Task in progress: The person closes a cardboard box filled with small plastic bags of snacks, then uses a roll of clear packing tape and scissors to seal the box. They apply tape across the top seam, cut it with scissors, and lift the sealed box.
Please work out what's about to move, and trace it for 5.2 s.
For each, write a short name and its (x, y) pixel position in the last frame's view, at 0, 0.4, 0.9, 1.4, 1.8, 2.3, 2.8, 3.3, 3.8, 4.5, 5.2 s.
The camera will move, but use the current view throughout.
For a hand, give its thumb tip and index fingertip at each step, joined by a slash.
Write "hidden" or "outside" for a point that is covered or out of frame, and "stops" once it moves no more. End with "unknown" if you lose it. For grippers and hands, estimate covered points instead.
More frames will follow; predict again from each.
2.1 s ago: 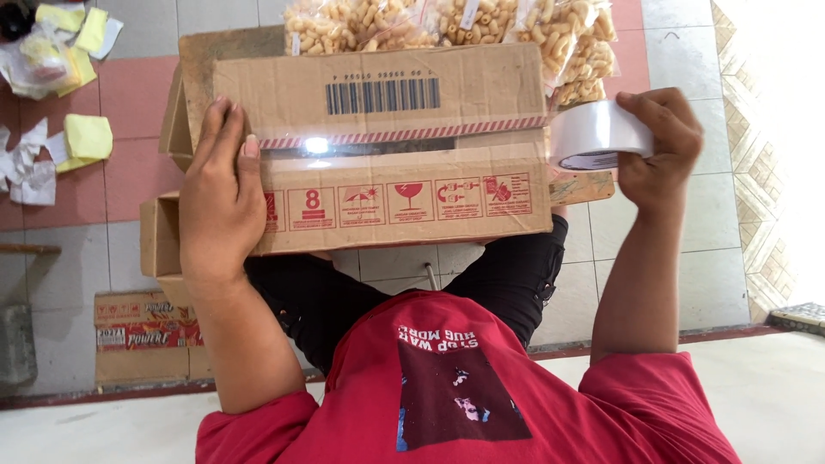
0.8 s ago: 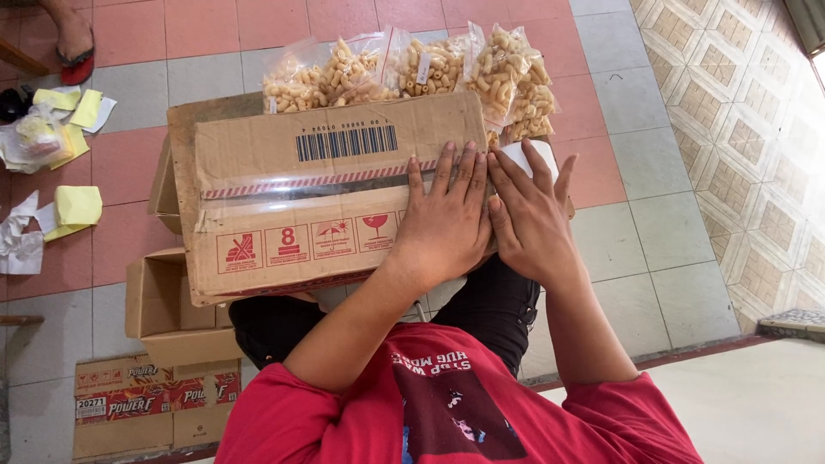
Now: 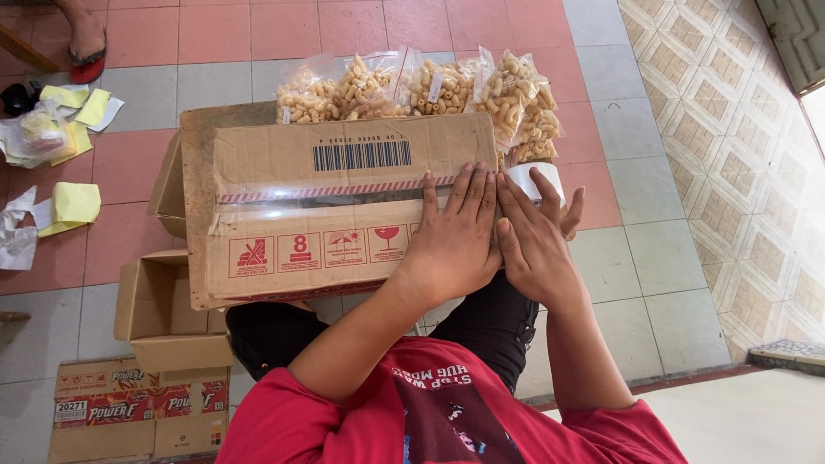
roll of clear packing tape: (536, 184) (534, 183) (533, 186) (533, 186) (528, 189) (534, 192) (533, 193) (526, 199) (530, 195) (526, 197) (519, 196)
left hand: (499, 237)/(491, 180) (503, 239)/(498, 189) (504, 240)/(494, 183) (505, 238)/(494, 182) (513, 238)/(497, 183) (526, 239)/(509, 197) (519, 238)/(508, 199) (519, 238)/(506, 203) (518, 235)/(508, 177) (527, 227)/(510, 177) (518, 299)/(517, 279)
right hand: (498, 221)/(495, 177) (498, 222)/(502, 193) (499, 225)/(495, 186) (500, 226)/(498, 182) (527, 207)/(531, 167) (533, 199)/(534, 169) (530, 198)/(528, 172) (501, 203)/(508, 185) (509, 229)/(516, 167) (519, 239)/(522, 199) (487, 261)/(491, 241)

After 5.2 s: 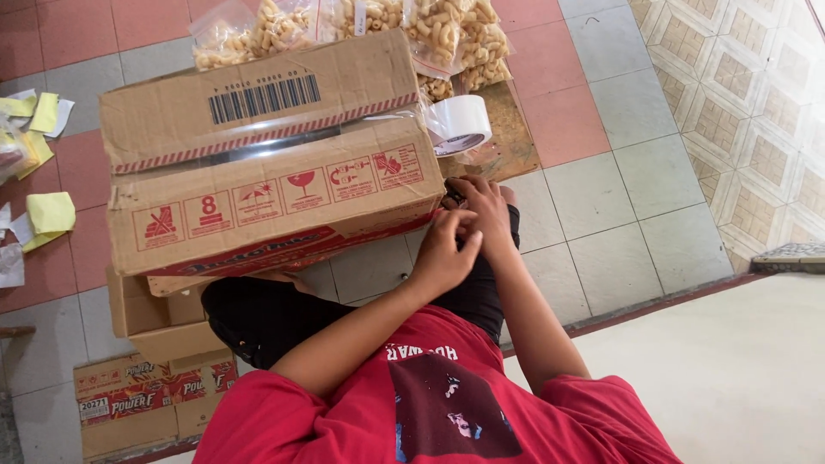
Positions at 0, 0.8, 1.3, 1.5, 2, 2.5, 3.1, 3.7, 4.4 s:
roll of clear packing tape: (459, 125) (459, 125) (459, 125) (459, 125) (459, 125) (459, 125) (462, 119) (481, 102) (486, 100)
black-handled scissors: (452, 196) (466, 196) (493, 200) (475, 203) (452, 173) (448, 158) stops
left hand: (477, 236)/(475, 217) (482, 230)/(459, 209) (513, 259)/(518, 225) (475, 174)/(476, 140) (421, 92)/(458, 83) (421, 69)/(449, 98) (451, 115)/(435, 108) (458, 104)/(454, 96) (454, 108)/(466, 93)
right hand: (449, 204)/(450, 182) (467, 219)/(471, 195) (488, 208)/(472, 207) (477, 211)/(448, 209) (453, 169)/(440, 182) (449, 160)/(446, 180) (449, 157)/(445, 178) (449, 157)/(443, 170) (442, 163)/(443, 175)

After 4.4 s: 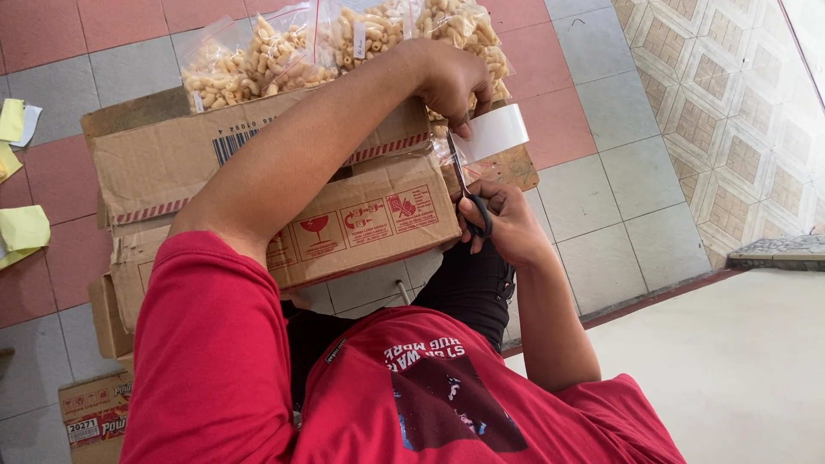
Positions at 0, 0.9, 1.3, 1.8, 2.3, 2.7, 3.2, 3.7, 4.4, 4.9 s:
roll of clear packing tape: (496, 131) (529, 96) (531, 105) (544, 125) (542, 164) (529, 207) (548, 252) (599, 260) (613, 242) (559, 201)
black-handled scissors: (468, 196) (485, 216) hidden hidden hidden hidden hidden hidden (443, 198) (443, 198)
left hand: (466, 142)/(476, 125) (481, 107)/(487, 98) (476, 112)/(495, 113) (482, 124)/(506, 127) (461, 152)/(489, 175) (449, 205)/(477, 177) (475, 232)/(469, 231) (527, 228)/(525, 236) (571, 201)/(568, 204) (532, 152)/(531, 154)
right hand: (458, 203)/(456, 211) (480, 223)/(489, 219) (446, 206)/(445, 197) (441, 213)/(443, 193) (555, 200)/(571, 108) (552, 208)/(569, 173) (587, 331)/(589, 225) (639, 242)/(655, 243) (596, 254)/(655, 245) (553, 220)/(588, 200)

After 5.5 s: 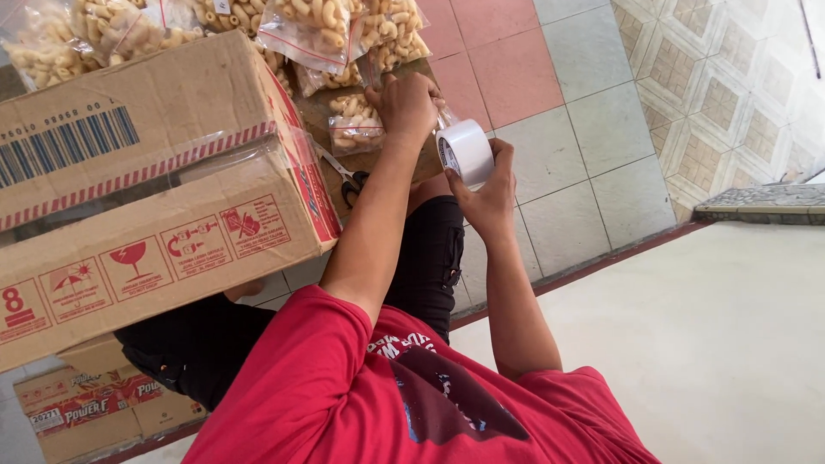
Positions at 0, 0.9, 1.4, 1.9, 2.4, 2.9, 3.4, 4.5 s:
cardboard box with barcode and red symbols: (129, 200) (129, 200) (129, 200) (129, 200) (129, 200) (138, 202) (151, 196) (133, 206)
roll of clear packing tape: (465, 152) (463, 151) (463, 149) (463, 143) (440, 155) (440, 163) stops
left hand: (439, 102)/(441, 103) (423, 115)/(439, 109) (428, 142)/(428, 127) (444, 192)/(446, 157) (428, 240)/(438, 199) (150, 263)/(121, 191) outside outside
right hand: (449, 170)/(485, 148) (448, 170)/(483, 145) (445, 172)/(485, 133) (452, 168)/(491, 132) (451, 165)/(460, 143) (303, 115)/(315, 82) (311, 119)/(328, 112) (249, 158)/(258, 66)

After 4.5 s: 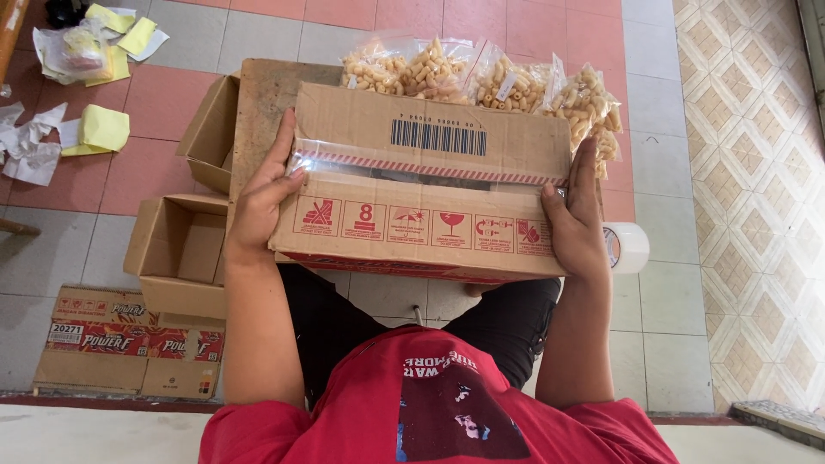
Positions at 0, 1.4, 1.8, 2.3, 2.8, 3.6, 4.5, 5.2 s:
cardboard box with barcode and red symbols: (425, 183) (430, 182) (431, 186) (430, 183) (430, 183) (430, 188) (425, 194) (425, 202)
left hand: (293, 169)/(280, 111) (303, 180)/(288, 123) (300, 182)/(289, 125) (341, 189)/(321, 144) (273, 178)/(286, 145) (264, 175)/(270, 124) (305, 167)/(288, 116) (301, 161)/(279, 121)
right hand: (548, 187)/(595, 138) (552, 184)/(591, 139) (562, 185)/(587, 145) (508, 216)/(524, 160) (573, 219)/(579, 164) (607, 180)/(623, 137) (516, 190)/(536, 143) (536, 176)/(575, 133)

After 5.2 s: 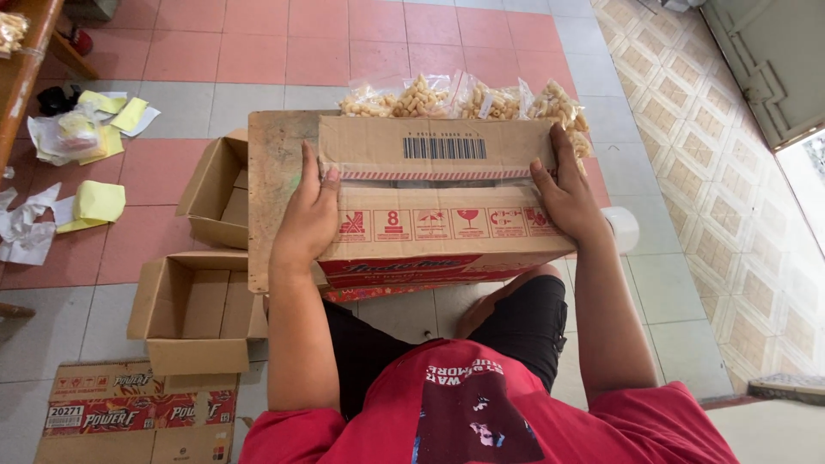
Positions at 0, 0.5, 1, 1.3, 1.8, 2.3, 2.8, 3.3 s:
cardboard box with barcode and red symbols: (441, 197) (439, 201) (462, 204) (598, 157) (768, 183) (677, 273) (535, 324) (460, 332)
left hand: (331, 172)/(305, 144) (309, 182)/(307, 156) (310, 206)/(304, 178) (434, 114)/(414, 71) (646, 69)/(661, 31) (551, 182)/(583, 144) (477, 238)/(473, 240) (434, 271)/(418, 237)
right hand: (532, 161)/(557, 124) (558, 171)/(552, 148) (603, 186)/(593, 148) (813, 193)/(768, 123) outside outside (631, 409)/(645, 363) (539, 390)/(550, 351)

